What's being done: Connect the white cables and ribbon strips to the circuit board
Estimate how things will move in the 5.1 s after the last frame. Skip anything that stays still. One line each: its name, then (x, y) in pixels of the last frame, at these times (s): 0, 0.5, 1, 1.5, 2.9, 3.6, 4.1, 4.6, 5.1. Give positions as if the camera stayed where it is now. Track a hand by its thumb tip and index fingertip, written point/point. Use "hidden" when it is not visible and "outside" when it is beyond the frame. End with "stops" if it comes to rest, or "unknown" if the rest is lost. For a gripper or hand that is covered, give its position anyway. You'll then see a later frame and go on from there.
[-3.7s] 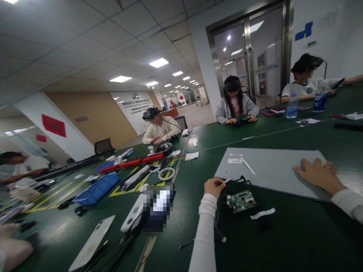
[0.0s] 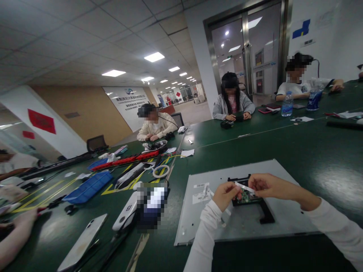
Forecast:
white ribbon strip: (245, 187) (239, 185) (192, 181) (197, 189) hidden (199, 187) stops
white ribbon strip: (226, 210) (226, 210) (226, 210) (226, 210) (226, 210) (244, 188) (258, 202) (263, 203) (264, 204)
left hand: (241, 187)/(241, 193) (236, 186)/(234, 188) (190, 180)/(193, 185) (196, 190)/(197, 187) (207, 187)/(211, 186) (237, 194)/(239, 192) (249, 211)/(253, 209) (252, 218)/(256, 210) (254, 221)/(257, 211)
right hand: (256, 196)/(252, 191) (250, 191)/(246, 186) (248, 186)/(245, 184) (248, 187)/(246, 185) (249, 186)/(247, 184) (255, 188)/(253, 189) (269, 199)/(271, 202) (272, 200)/(273, 203) (272, 201)/(274, 204)

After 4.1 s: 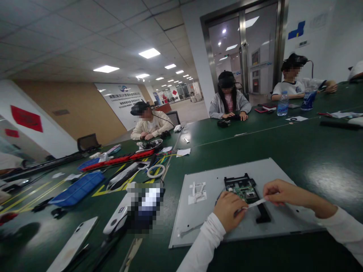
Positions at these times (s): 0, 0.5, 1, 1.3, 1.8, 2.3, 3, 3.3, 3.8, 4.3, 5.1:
white ribbon strip: (201, 190) (201, 190) (201, 190) (201, 190) (201, 190) (201, 190) (201, 190) (201, 190) (202, 189) (203, 188) (222, 194)
white ribbon strip: (255, 204) (260, 204) (261, 205) (260, 205) (259, 205) (259, 205) (262, 205) (263, 205) (269, 208) stops
left hand: (246, 212)/(249, 210) (249, 219)/(252, 211) (250, 222)/(253, 212) (252, 224)/(255, 212) (252, 223)/(254, 211) (252, 223)/(255, 211) (250, 221)/(250, 214) (248, 219)/(244, 216) (204, 186)/(205, 187) (200, 193)/(201, 193) (218, 193)/(222, 193)
right hand: (265, 200)/(267, 202) (269, 200)/(269, 203) (268, 201)/(270, 204) (268, 202)/(270, 205) (266, 205)/(270, 205) (268, 205)/(271, 204) (278, 203)/(279, 200) (284, 203)/(283, 199) (275, 180)/(275, 181) (261, 177)/(260, 178) (226, 199)/(219, 184)

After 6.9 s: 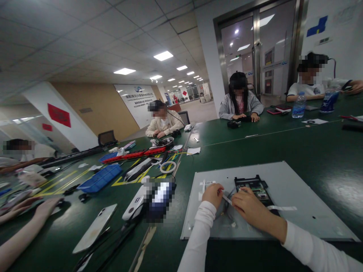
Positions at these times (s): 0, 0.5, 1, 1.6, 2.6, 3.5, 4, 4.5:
white ribbon strip: (204, 185) (204, 185) (204, 185) (210, 184) (217, 180) (235, 180) stops
left hand: (220, 193)/(224, 190) (220, 193)/(222, 191) (218, 193)/(222, 191) (207, 189)/(209, 184) (215, 184)/(216, 181) (229, 187)/(234, 185) (231, 188)/(236, 186) (230, 191)/(236, 187)
right hand: (236, 204)/(234, 209) (237, 205)/(234, 210) (239, 209)/(231, 209) (239, 205)/(234, 209) (241, 194)/(234, 192) (243, 173)/(241, 174) (243, 174)/(240, 175) (243, 175)/(240, 177)

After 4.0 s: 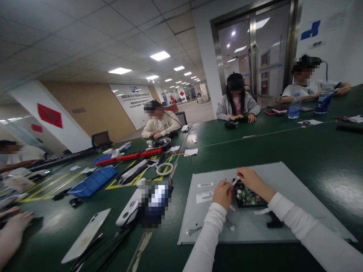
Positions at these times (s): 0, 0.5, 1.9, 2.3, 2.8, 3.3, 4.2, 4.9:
left hand: (229, 190)/(235, 188) (228, 193)/(235, 189) (228, 195)/(235, 189) (227, 195)/(234, 188) (226, 194)/(232, 191) (226, 193)/(233, 189) (198, 181)/(197, 186) (198, 185)/(198, 190)
right hand: (241, 176)/(238, 177) (242, 177)/(238, 178) (244, 180)/(238, 180) (244, 180)/(238, 181) (247, 180)/(242, 180) (246, 181)/(240, 180) (275, 165)/(284, 172) (280, 164)/(288, 169)

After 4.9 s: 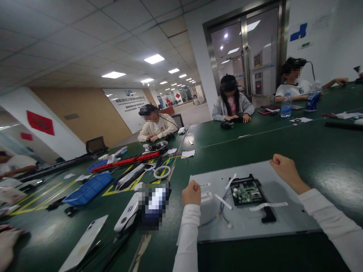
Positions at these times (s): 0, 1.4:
right hand: (273, 162)/(280, 166) (265, 184)/(261, 177)

